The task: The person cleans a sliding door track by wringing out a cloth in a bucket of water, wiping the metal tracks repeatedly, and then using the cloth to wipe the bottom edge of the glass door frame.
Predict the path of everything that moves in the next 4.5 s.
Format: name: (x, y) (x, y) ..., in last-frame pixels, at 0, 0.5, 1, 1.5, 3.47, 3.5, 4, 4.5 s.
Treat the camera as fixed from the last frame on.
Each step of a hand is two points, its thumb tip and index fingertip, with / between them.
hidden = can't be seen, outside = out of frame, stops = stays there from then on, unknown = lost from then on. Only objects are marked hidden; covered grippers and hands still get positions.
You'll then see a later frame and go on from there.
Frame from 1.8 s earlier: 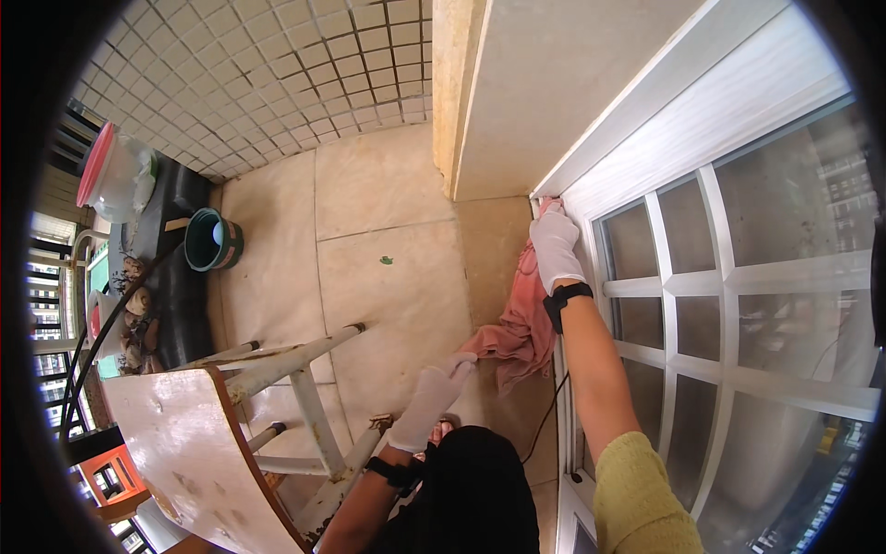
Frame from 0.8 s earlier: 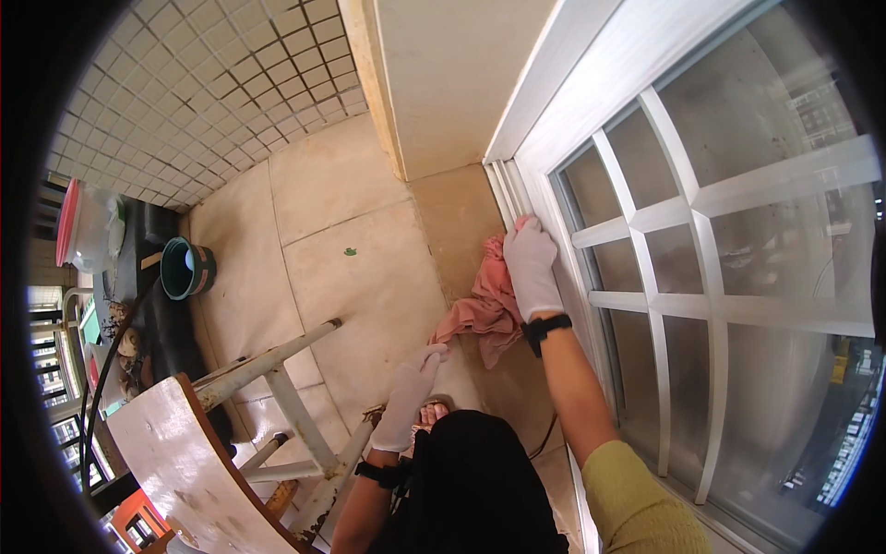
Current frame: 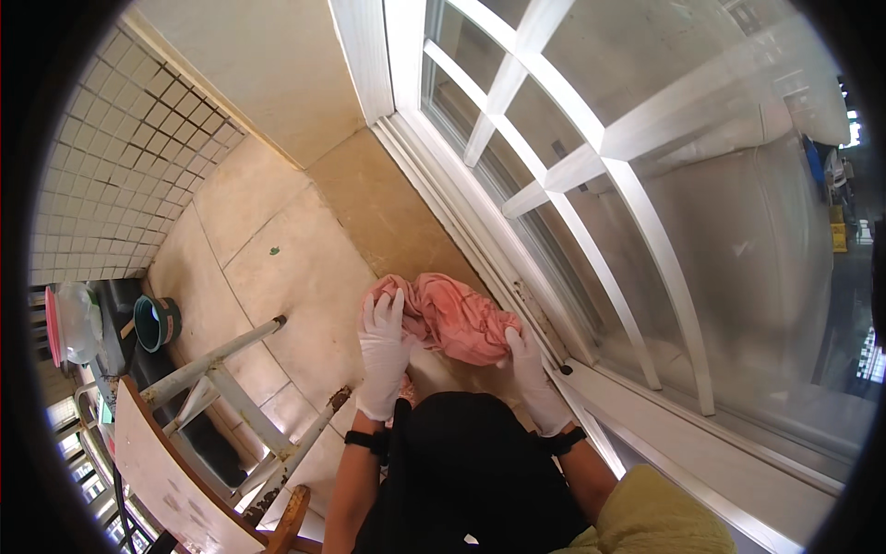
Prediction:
pink cloth: (450, 317) (455, 326) (441, 320) (523, 361) (475, 315) (478, 315) (491, 322) (493, 321)
left hand: (405, 324)/(401, 290) (400, 308)/(398, 316) (428, 334)/(424, 344) (523, 341)/(526, 323) (452, 297)/(455, 289) (454, 299)/(457, 290) (464, 294)/(468, 289) (449, 312)/(455, 304)
right hand: (510, 326)/(510, 309) (526, 380)/(533, 383) (448, 360)/(455, 328) (545, 400)/(567, 372) (497, 277)/(502, 266) (503, 280)/(508, 268) (520, 291)/(525, 278) (542, 293)/(526, 279)

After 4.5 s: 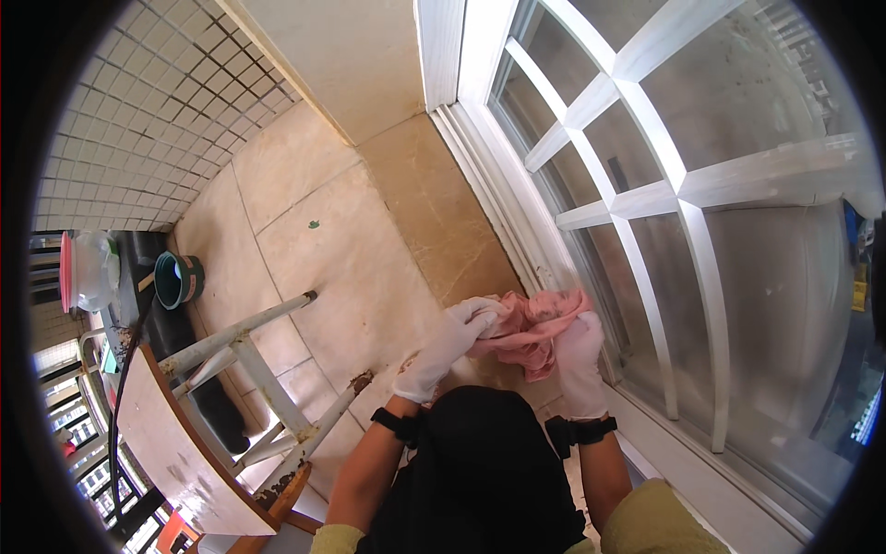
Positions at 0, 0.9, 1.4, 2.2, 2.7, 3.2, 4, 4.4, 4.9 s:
pink cloth: (533, 327) (488, 317) (523, 321) (513, 325) (560, 331) (550, 338) (541, 293) (532, 274) (526, 259)
left hand: (492, 311)/(499, 304) (449, 339)/(432, 335) (544, 367)/(551, 367) (490, 342)/(491, 295) (551, 376)/(575, 356) (524, 378)/(543, 325) (523, 320)/(533, 302) (524, 275)/(523, 229) (520, 249)/(519, 219)
right hand: (585, 307)/(571, 290) (462, 374)/(473, 356) (539, 379)/(547, 359) (546, 342)/(552, 337) (611, 410)/(587, 398) (543, 369)/(581, 347) (552, 306)/(566, 292) (536, 290)/(557, 272) (524, 275)/(538, 267)

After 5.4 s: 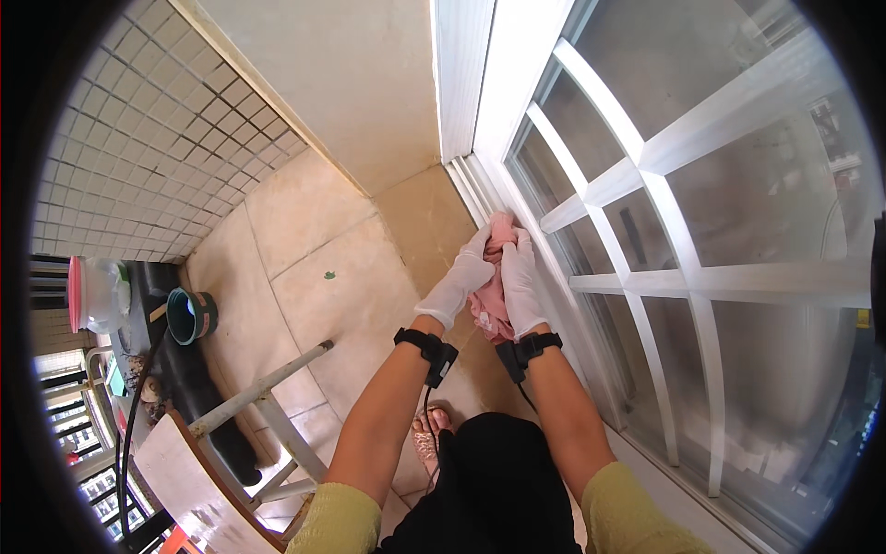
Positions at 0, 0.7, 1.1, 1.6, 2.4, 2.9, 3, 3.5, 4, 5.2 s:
pink cloth: (493, 277) (484, 315) (478, 279) (479, 316) (456, 332) (438, 344) (439, 343) (450, 343) (451, 374) (442, 338)
left hand: (490, 263)/(495, 227) (472, 339)/(466, 309) (483, 331)/(473, 293) (477, 356)/(475, 347) (418, 362)/(417, 350) (364, 351)/(357, 337) (359, 351)/(353, 337) (434, 363)/(416, 327) (475, 375)/(474, 368) (441, 361)/(423, 332)
right hand: (509, 239)/(510, 225) (497, 289)/(496, 282) (502, 244)/(498, 240) (485, 271)/(484, 262) (480, 364)/(489, 348) (540, 312)/(532, 302) (544, 310)/(537, 300) (534, 344)/(522, 320) (565, 350)/(536, 341) (472, 297)/(501, 274)

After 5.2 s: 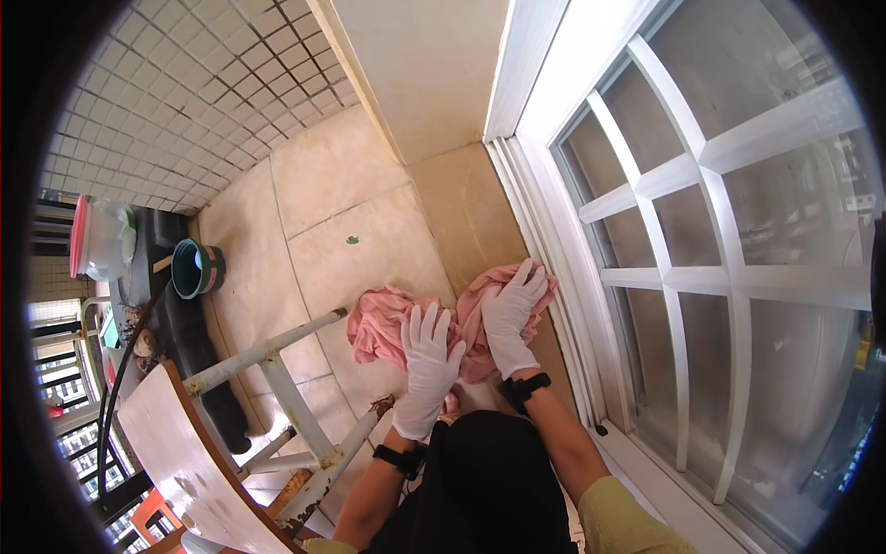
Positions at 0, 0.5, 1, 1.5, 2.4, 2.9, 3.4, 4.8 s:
pink cloth: (464, 319) (464, 283) (452, 286) (442, 276) (470, 248) (463, 250) (478, 260) (502, 329)
left hand: (461, 342)/(446, 310) (445, 336)/(432, 304) (443, 333)/(431, 304) (434, 333)/(420, 299) (448, 317)/(434, 289) (452, 320)/(439, 293) (442, 330)/(437, 300) (482, 381)/(492, 371)
right hand: (498, 281)/(530, 261) (485, 203)/(474, 168) (476, 218)/(492, 191) (462, 214)/(468, 184) (496, 179)/(502, 158) (495, 166)/(496, 159) (523, 292)/(542, 268) (548, 424)/(573, 398)

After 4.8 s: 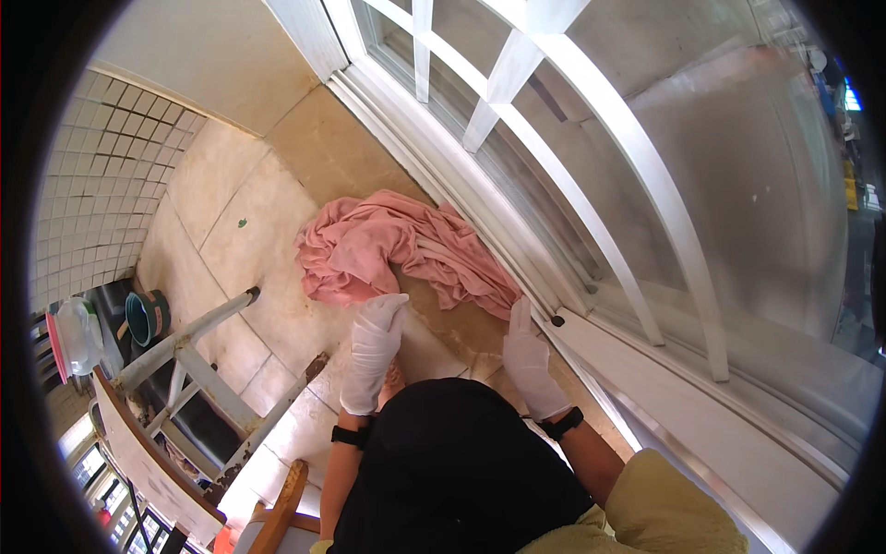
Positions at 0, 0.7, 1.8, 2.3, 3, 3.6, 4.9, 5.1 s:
pink cloth: (399, 247) (402, 254) (338, 282) (359, 202) (386, 302) (519, 441) hidden hidden
left hand: (401, 308)/(405, 294) (406, 311)/(410, 298) (326, 295)/(326, 275) (367, 304)/(327, 245) (389, 357)/(380, 333) outside/(371, 544) outside outside
right hand: (506, 335)/(522, 297) (512, 385)/(518, 370) (364, 319)/(352, 291) (407, 240)/(392, 206) (451, 306)/(446, 270) (581, 451)/(549, 390) unknown

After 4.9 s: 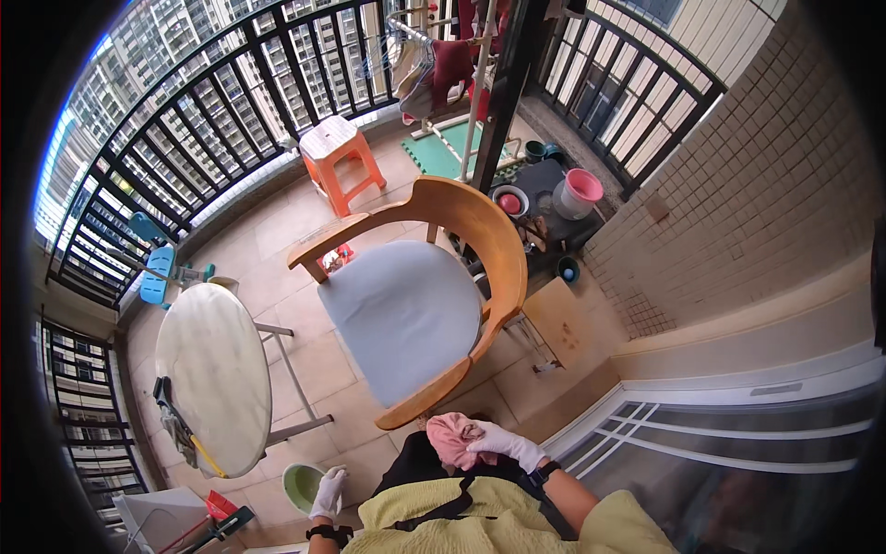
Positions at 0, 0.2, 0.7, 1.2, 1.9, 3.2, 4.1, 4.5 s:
pink cloth: (455, 439) (436, 440) (426, 454) (381, 502) (329, 523) (308, 498) (329, 472) (310, 495)
left hand: (343, 470)/(346, 464) (344, 471)/(347, 467) (421, 528)/(422, 522) (395, 524)/(399, 516) (336, 544)/(329, 527) (319, 512)/(319, 512) (345, 480)/(345, 479) (313, 498)/(313, 502)
right hand: (468, 443)/(460, 427) (453, 443)/(440, 425) (444, 451)/(426, 450) (391, 499)/(377, 498) (332, 522)/(324, 514) (308, 476)/(306, 477) (339, 459)/(338, 459) (322, 482)/(316, 480)

